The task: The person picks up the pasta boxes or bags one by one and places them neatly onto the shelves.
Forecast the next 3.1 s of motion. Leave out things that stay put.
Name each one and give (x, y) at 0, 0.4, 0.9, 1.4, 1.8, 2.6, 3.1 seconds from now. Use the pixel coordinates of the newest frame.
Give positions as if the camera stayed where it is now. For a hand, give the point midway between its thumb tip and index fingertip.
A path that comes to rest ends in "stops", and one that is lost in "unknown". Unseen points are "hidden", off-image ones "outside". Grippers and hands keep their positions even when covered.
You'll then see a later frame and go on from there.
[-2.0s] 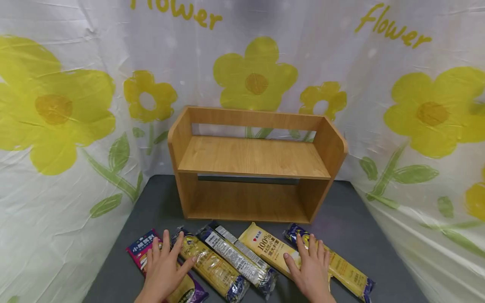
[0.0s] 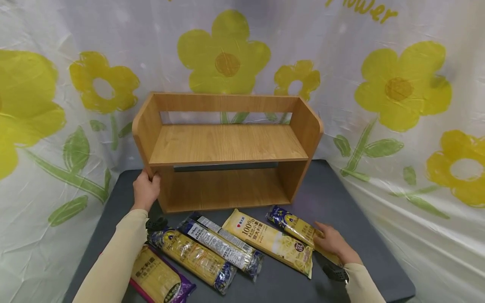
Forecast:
yellow spaghetti bag with blue ends: (307, 233) (307, 234) (308, 238) (308, 243) (310, 244) (228, 202) (187, 155)
right hand: (307, 229) (311, 240) (319, 248) (315, 255) (314, 250) (231, 202) (185, 156)

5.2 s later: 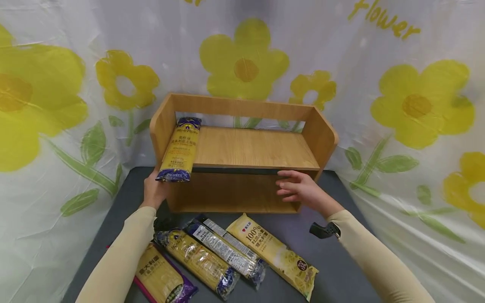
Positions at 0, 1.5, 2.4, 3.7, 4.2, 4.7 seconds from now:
pale yellow 100% pasta bag: (274, 253) (274, 252) (275, 255) (282, 252) (276, 225) (245, 176)
right hand: (274, 180) (283, 262) (281, 267) (287, 263) (286, 227) (246, 176)

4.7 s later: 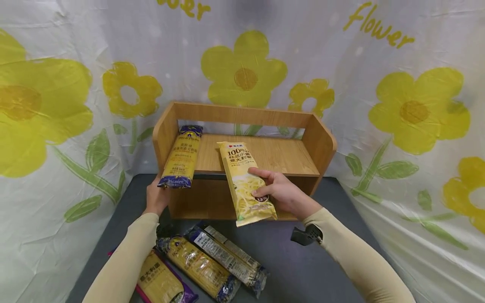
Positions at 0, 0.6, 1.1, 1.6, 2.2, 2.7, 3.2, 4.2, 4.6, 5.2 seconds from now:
pale yellow 100% pasta bag: (246, 181) (216, 160) (211, 158) stops
right hand: (246, 181) (215, 161) (209, 158) (214, 156) (221, 159) (228, 162) (263, 198) (241, 244) (234, 251) (230, 252)

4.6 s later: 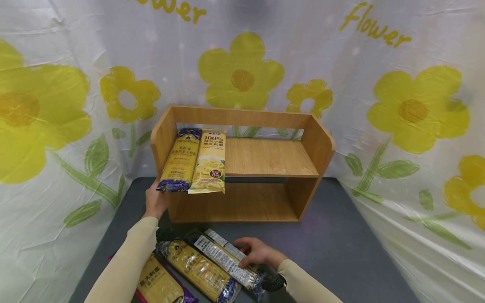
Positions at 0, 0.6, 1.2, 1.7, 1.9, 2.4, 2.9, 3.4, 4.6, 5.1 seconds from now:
dark blue spaghetti bag with white labels: (228, 260) (227, 260) (227, 260) (228, 261) (232, 263) (247, 269) (254, 272) (276, 269) (280, 183) (252, 165)
right hand: (234, 254) (230, 255) (227, 258) (226, 258) (231, 261) (247, 268) (256, 275) (281, 275) (279, 170) (252, 155)

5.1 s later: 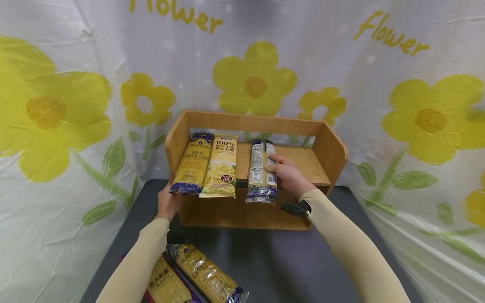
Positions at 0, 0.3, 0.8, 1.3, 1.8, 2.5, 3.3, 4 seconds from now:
dark blue spaghetti bag with white labels: (262, 171) (253, 166) stops
right hand: (262, 161) (252, 158) (248, 157) (249, 155) (251, 154) (270, 182) (243, 242) (207, 268)

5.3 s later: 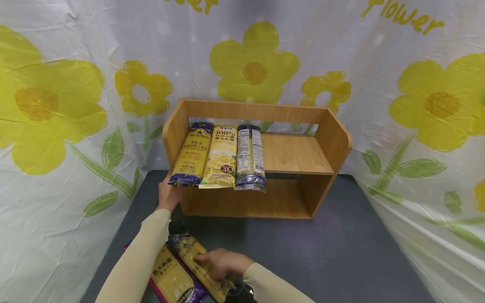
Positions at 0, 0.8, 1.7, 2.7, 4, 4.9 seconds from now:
yellow spaghetti bag with blue and clear ends: (202, 267) (217, 268) (314, 258) (287, 162) (276, 158) (277, 159)
right hand: (201, 267) (216, 270) (312, 257) (284, 158) (272, 153) (303, 170)

